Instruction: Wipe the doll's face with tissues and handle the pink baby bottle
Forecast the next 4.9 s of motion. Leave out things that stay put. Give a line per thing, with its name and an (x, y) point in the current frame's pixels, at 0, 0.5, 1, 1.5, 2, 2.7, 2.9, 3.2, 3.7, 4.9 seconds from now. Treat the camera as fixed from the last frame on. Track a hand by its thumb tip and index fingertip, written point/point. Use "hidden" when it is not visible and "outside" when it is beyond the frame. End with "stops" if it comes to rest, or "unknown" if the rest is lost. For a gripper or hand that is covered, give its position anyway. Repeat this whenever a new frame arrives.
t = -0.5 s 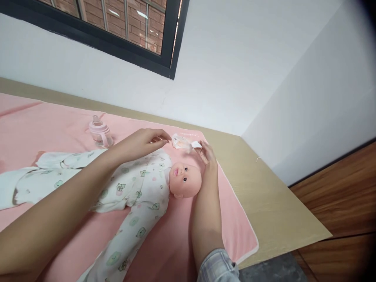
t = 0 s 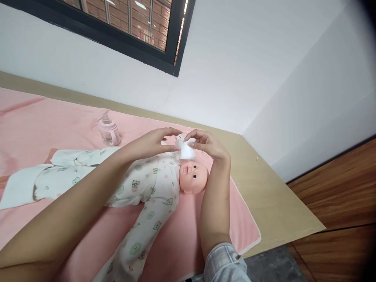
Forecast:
white tissue: (186, 150) (182, 151) (181, 148) (178, 166) (180, 174) (179, 168) (180, 167) (181, 165) (184, 163) (181, 165)
left hand: (181, 148)/(183, 135) (180, 153)/(180, 149) (184, 145)/(184, 145) (182, 163)/(179, 165) (181, 171)/(178, 173) (178, 167)/(178, 169) (179, 166)/(181, 168) (180, 164)/(184, 165) (183, 162)/(187, 163) (178, 165)/(182, 167)
right hand: (189, 145)/(186, 141) (184, 144)/(180, 132) (182, 143)/(183, 121) (197, 143)/(196, 134) (192, 152)/(192, 149) (193, 151)/(194, 149) stops

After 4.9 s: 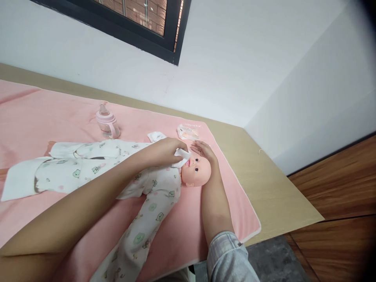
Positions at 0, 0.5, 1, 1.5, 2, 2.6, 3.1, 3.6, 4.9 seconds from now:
white tissue: (183, 157) (184, 162) (182, 159) (183, 156) (184, 155) (187, 159) (180, 143) (170, 136) (192, 132)
left hand: (179, 158)/(183, 160) (183, 164)/(181, 166) (181, 160)/(179, 163) (183, 157)/(185, 158) (184, 156)/(189, 157) (186, 158)/(190, 158) (181, 145)/(184, 145) (170, 135)/(172, 134) (97, 113)/(89, 99)
right hand: (196, 143)/(196, 142) (195, 143)/(196, 142) (195, 142)/(196, 141) (196, 142)/(196, 142) (195, 142)/(196, 142) (195, 142)/(196, 142) (199, 135)/(198, 136) (179, 138)/(173, 141) (199, 137)/(200, 131)

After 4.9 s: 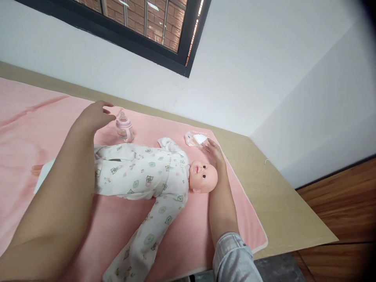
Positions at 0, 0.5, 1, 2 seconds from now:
pink baby bottle: (124, 127) hidden hidden (185, 135)
clear bottle cap: hidden (215, 154) (211, 154) (206, 121)
right hand: (207, 144)/(207, 139) (221, 148)/(220, 145) (211, 148)/(214, 148) (202, 123)/(208, 106)

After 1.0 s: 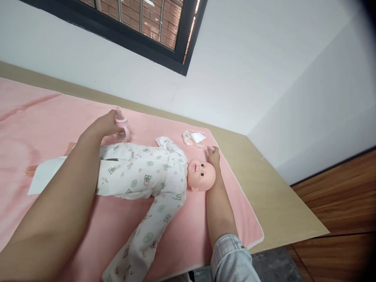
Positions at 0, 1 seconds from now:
clear bottle cap: (209, 153) (204, 119)
right hand: (208, 147)/(212, 146) (199, 122)/(206, 105)

